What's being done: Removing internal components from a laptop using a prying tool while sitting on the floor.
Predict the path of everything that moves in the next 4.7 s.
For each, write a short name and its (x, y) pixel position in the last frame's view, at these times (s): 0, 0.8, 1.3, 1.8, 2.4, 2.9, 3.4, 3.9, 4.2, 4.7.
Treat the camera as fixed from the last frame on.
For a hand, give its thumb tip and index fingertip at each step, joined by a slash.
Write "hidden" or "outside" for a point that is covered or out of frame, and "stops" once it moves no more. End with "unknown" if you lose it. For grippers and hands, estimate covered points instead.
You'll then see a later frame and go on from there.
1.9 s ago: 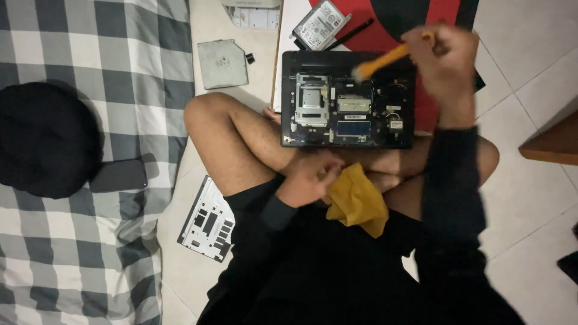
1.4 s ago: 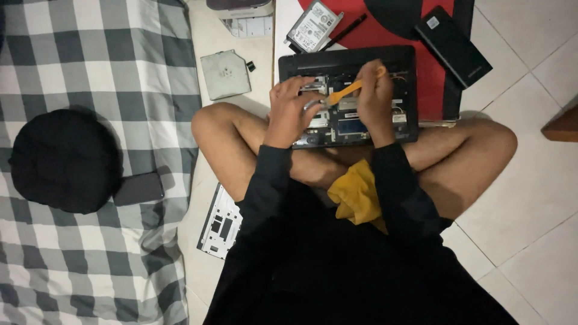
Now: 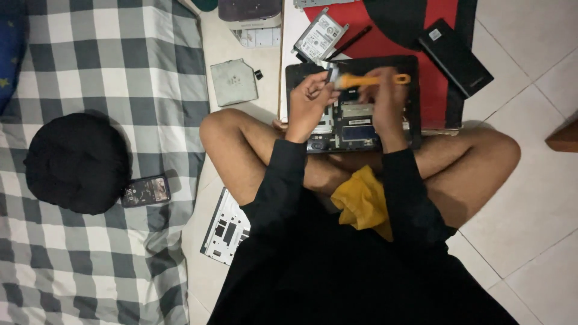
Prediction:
left hand: (331, 86)/(331, 76) (326, 87)/(329, 74) (328, 90)/(329, 72) (334, 91)/(330, 70) (334, 89)/(330, 84) (331, 92)/(327, 90) (332, 91)/(326, 91) (337, 94)/(333, 95) (337, 96)/(331, 100) (335, 92)/(324, 78)
right hand: (389, 70)/(371, 79) (374, 75)/(357, 84) (379, 72)/(361, 75) (375, 72)/(361, 76) (370, 78)/(362, 97) (374, 76)/(365, 100) (380, 75)/(368, 92) (382, 77)/(371, 92) (381, 77)/(372, 93) (390, 77)/(377, 93)

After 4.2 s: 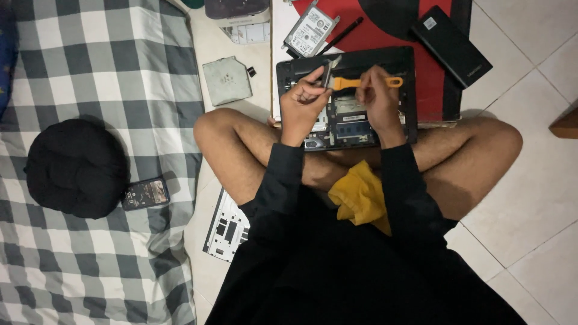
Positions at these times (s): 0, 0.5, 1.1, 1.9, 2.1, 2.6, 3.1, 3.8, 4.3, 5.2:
small orange-handled brush: (363, 82) (368, 86) (364, 78) (368, 81) (369, 83) (372, 78) (371, 77) (369, 80) (369, 76) (376, 89)
small laptop component with ribbon cable: (327, 74) (325, 76) (329, 78) (331, 79) (333, 79) (335, 77) (333, 76) (332, 77) (338, 81) (337, 89)
left hand: (330, 93)/(324, 96) (328, 88)/(316, 75) (327, 90)/(329, 70) (333, 97)/(327, 72) (332, 98)/(326, 71) (331, 94)/(331, 68) (330, 94)/(328, 67) (329, 95)/(327, 67) (340, 101)/(333, 66) (340, 108)/(333, 72)
right hand: (374, 71)/(366, 88) (383, 71)/(371, 88) (374, 71)/(363, 84) (377, 68)/(367, 86) (375, 70)/(368, 89) (381, 67)/(369, 82) (382, 66)/(368, 84) (375, 68)/(366, 85) (374, 67)/(366, 82) (391, 64)/(382, 91)

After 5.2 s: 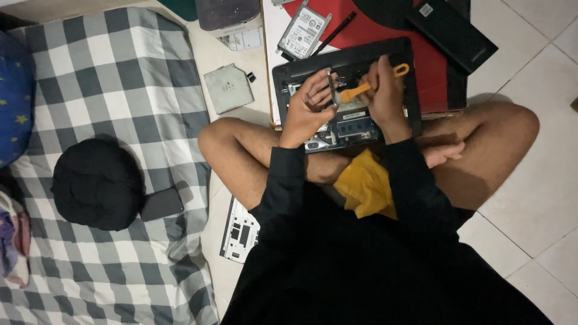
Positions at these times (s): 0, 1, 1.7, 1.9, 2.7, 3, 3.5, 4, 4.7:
small orange-handled brush: (371, 85) (371, 73) stops
left hand: (336, 107)/(327, 72) (340, 104)/(329, 70) (336, 101)/(326, 70) (338, 104)/(329, 79) (335, 100)/(327, 80) (334, 99)/(328, 80) (335, 97)/(327, 79) (332, 92)/(324, 76) (339, 108)/(327, 69)
right hand: (384, 58)/(377, 87) (391, 58)/(374, 76) (366, 67)/(353, 69) (362, 69)/(356, 82) (363, 72)/(354, 82) (361, 69)/(354, 80) (362, 69)/(358, 82) (368, 67)/(359, 82) (364, 66)/(362, 63)

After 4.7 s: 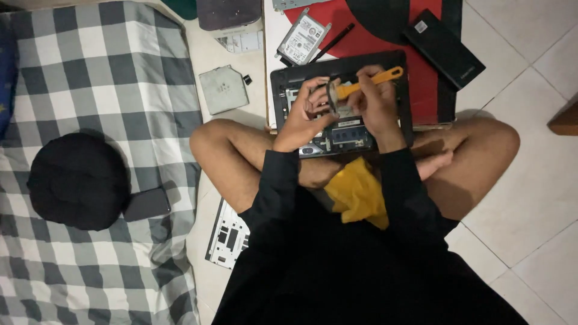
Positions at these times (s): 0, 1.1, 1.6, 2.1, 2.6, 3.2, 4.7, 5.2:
right hand: (362, 77)/(361, 73) (362, 79)/(359, 82) (378, 72)/(366, 85) (373, 72)/(361, 85) (370, 73)/(359, 81) (374, 71)/(359, 81) (371, 74)/(358, 88) (372, 73)/(358, 90)

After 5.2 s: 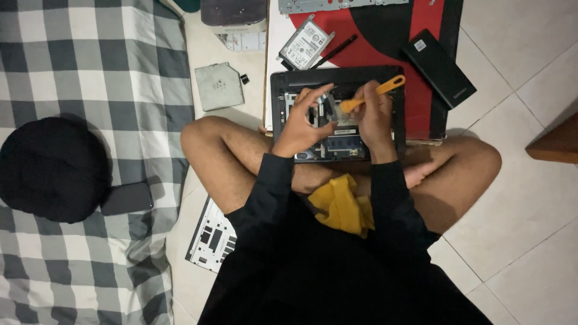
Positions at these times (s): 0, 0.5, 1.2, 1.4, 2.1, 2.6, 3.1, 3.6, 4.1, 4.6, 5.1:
small laptop component with ribbon cable: (331, 107) (331, 107) (329, 110) (329, 111) (329, 112) (332, 109) (328, 111) (323, 92) stops
left hand: (338, 125)/(332, 84) (338, 124)/(332, 85) (339, 128)/(334, 87) (336, 126)/(333, 88) (337, 128)/(336, 89) (338, 124)/(329, 88) (333, 116)/(337, 100) (329, 103)/(337, 104) (329, 109)/(330, 116) (328, 104)/(332, 107) (319, 102)/(317, 86)

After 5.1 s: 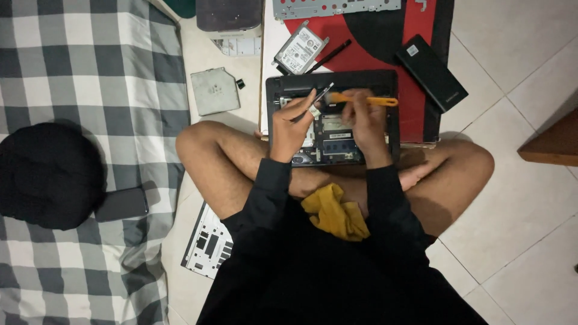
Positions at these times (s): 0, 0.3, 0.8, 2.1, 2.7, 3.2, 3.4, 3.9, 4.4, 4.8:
small orange-handled brush: (361, 99) (361, 103) (354, 109) (352, 110) (351, 109) (357, 106) (362, 104) (363, 103) (369, 103) (370, 104)
small laptop component with ribbon cable: (321, 96) (321, 96) (317, 99) (315, 104) (316, 101) (326, 111) (335, 117) (336, 120) (340, 117) (340, 118)
left hand: (314, 106)/(312, 91) (318, 109)/(315, 91) (316, 109)/(314, 86) (311, 107)/(314, 100) (312, 111)/(316, 88) (320, 117)/(322, 87) (340, 130)/(330, 87) (337, 131)/(332, 96) (339, 130)/(339, 112) (343, 135)/(338, 101)
right hand: (359, 93)/(346, 94) (377, 92)/(351, 102) (364, 94)/(341, 106) (353, 94)/(336, 112) (349, 95)/(336, 110) (354, 92)/(341, 104) (360, 90)/(347, 102) (366, 88)/(350, 101) (379, 88)/(357, 95) (383, 88)/(359, 97)

